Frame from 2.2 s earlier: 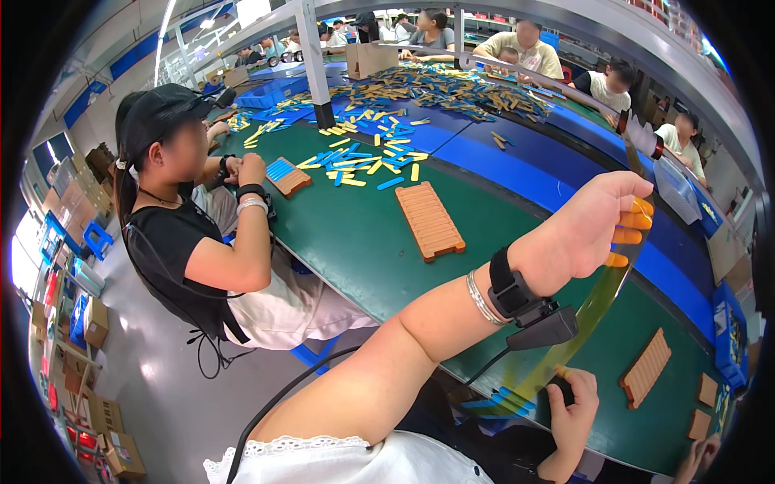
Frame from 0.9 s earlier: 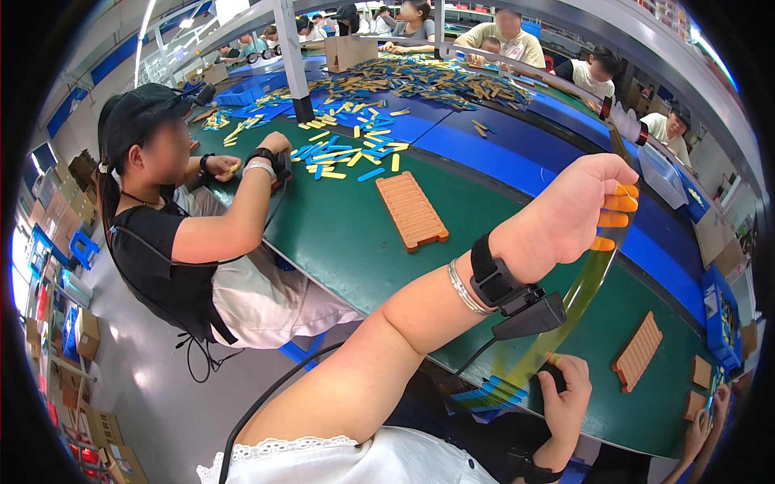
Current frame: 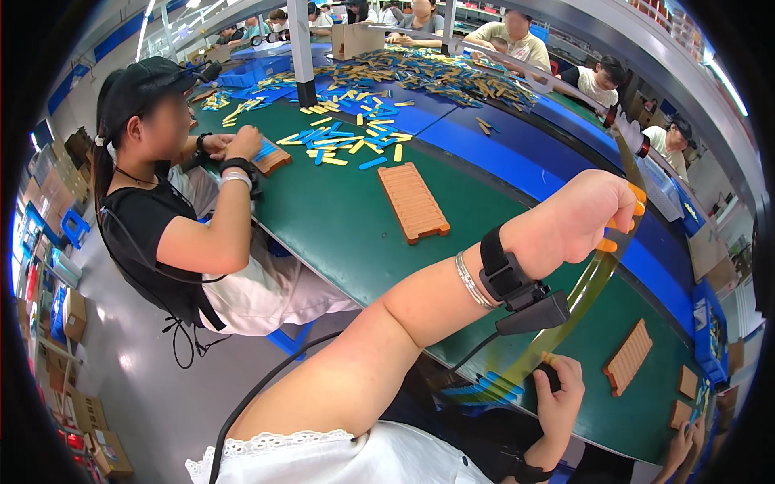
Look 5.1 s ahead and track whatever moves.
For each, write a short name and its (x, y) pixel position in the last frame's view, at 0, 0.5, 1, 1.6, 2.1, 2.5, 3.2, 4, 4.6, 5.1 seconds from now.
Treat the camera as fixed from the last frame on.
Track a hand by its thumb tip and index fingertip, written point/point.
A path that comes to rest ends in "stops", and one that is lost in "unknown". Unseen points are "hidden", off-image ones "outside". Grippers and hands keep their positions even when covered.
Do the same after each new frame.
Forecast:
yellow translucent tape strip with blue pieces: (586, 290) (588, 289) (587, 287) (589, 290) (589, 287) (588, 287) (589, 283) (584, 277) (588, 280) (584, 252)
left hand: (629, 219)/(640, 206) (646, 191)/(639, 202) (648, 189)/(638, 203) (648, 193)/(641, 206) (648, 190)/(641, 204) (647, 190)/(640, 204) (645, 186)/(641, 201) (627, 172)/(637, 179) (633, 168)/(642, 181) (618, 137)/(626, 151)

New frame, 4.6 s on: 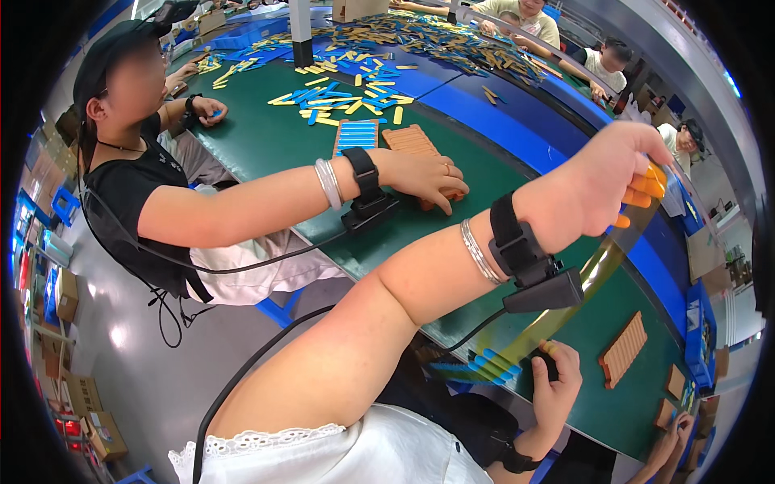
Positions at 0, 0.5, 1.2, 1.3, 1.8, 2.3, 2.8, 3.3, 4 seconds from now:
yellow translucent tape strip with blue pieces: (598, 269) (596, 238) (591, 191) (591, 200) (520, 259) (521, 285) (522, 302) (513, 307) (509, 303)
orange grooved tray: (356, 139) (356, 139) (343, 158) (354, 158) (484, 261) (486, 320) (507, 299) stops
left hand: (656, 158)/(663, 173) (643, 123)/(649, 139) (620, 75)/(633, 98) (622, 88)/(634, 103) (571, 34)/(609, 95) unknown
right hand: (535, 361)/(545, 348) (540, 303)/(540, 288) (368, 162)/(325, 166) (382, 168)/(346, 169) (458, 251)/(438, 232) (509, 313)/(486, 292) (478, 382)/(514, 365) (524, 341)/(530, 324) (460, 364)/(481, 342)

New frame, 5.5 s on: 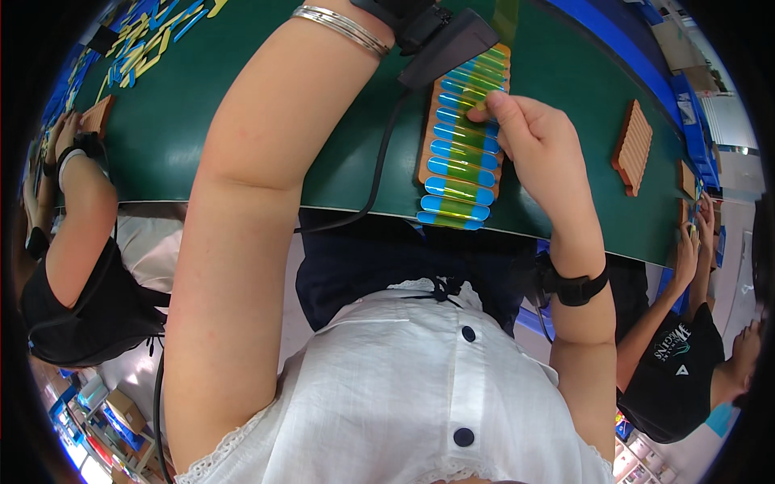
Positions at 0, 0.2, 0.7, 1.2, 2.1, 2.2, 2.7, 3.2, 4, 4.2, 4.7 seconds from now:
yellow translucent tape strip with blue pieces: (470, 127) (472, 123) (493, 87) (497, 37) (616, 190) (627, 195) (637, 119) (632, 93) (623, 98) stops
orange grooved tray: (465, 121) (465, 121) (465, 121) (273, 21) stops
orange grooved tray: (631, 148) (631, 148) (631, 148) (631, 148) (631, 148) (631, 148) (631, 148) (639, 134) (679, 148) stops
right hand: (491, 94)/(478, 121) (489, 66)/(481, 91) (527, 41)/(520, 62) outside (551, 342)/(559, 333) (555, 343)/(564, 337) (581, 216)/(595, 184) (619, 176)/(627, 154) (566, 185)/(566, 167) stops

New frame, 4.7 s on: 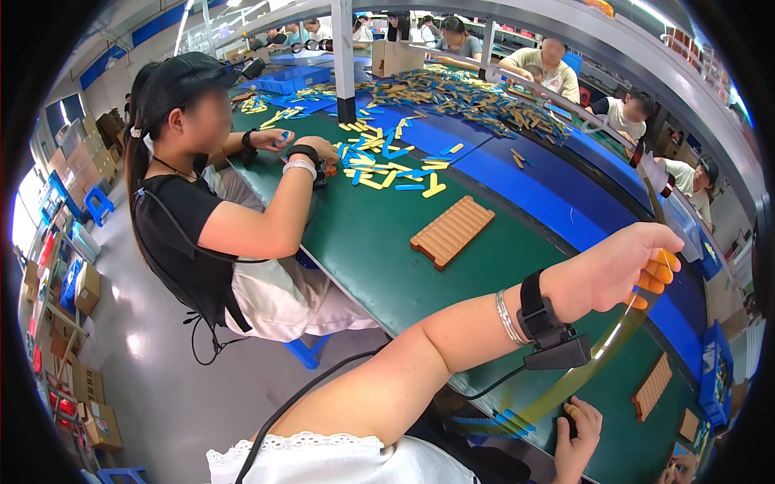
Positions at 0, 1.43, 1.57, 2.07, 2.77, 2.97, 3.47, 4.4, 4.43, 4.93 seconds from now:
left hand: (679, 240)/(673, 269) (681, 262)/(671, 284) (679, 255)/(671, 277) stops

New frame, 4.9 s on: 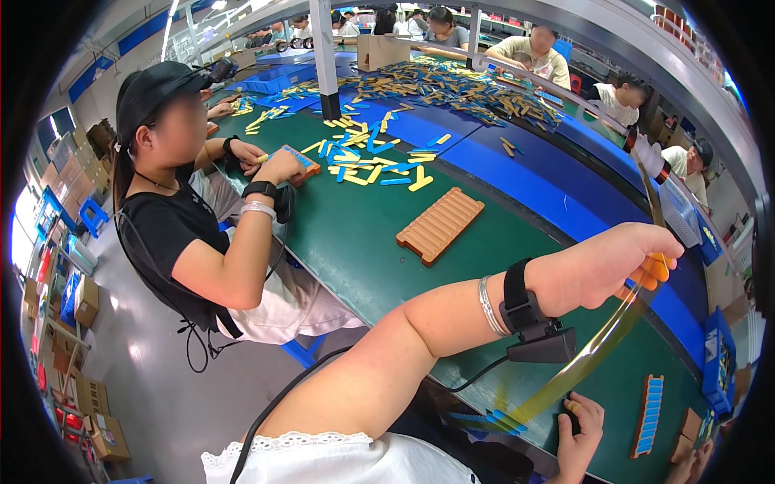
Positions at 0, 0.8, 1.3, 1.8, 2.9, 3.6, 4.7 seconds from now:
yellow translucent tape strip with blue pieces: (598, 344) (589, 335) (587, 332) (586, 317) (584, 339) (568, 322) (556, 354)
orange grooved tray: (648, 415) (648, 415) (648, 415) (648, 415) (648, 415) (542, 356) (516, 358)
left hand: (678, 246)/(670, 267) (655, 178)/(673, 231) (654, 177)/(673, 234) (630, 144)/(667, 212) (664, 186)/(670, 228) (650, 152)/(663, 216) (663, 203)/(666, 245)
right hand: (566, 414)/(569, 404) (562, 421)/(569, 406) (561, 419)/(568, 406) (552, 415)/(560, 404) (616, 444)/(664, 429) (509, 394)/(582, 366) (540, 398)/(540, 379)

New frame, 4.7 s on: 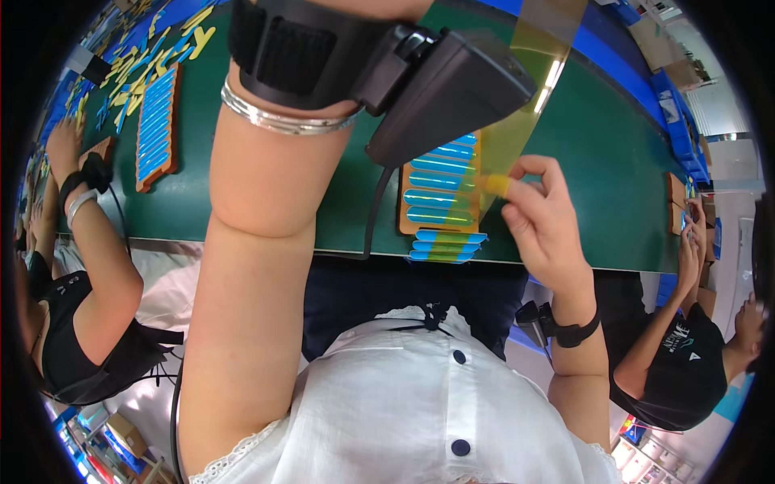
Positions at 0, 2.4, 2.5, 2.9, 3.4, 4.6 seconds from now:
yellow translucent tape strip with blue pieces: (503, 139) (469, 153) (469, 150) (455, 162) (450, 167) (382, 95)
orange grooved tray: (442, 169) (442, 169) (442, 169) (442, 169) (442, 169) (444, 143)
right hand: (505, 203)/(491, 178) (444, 261)/(446, 223) (447, 259)/(447, 223) (467, 194)/(456, 195) (468, 116)/(455, 143) (405, 144)/(395, 93)

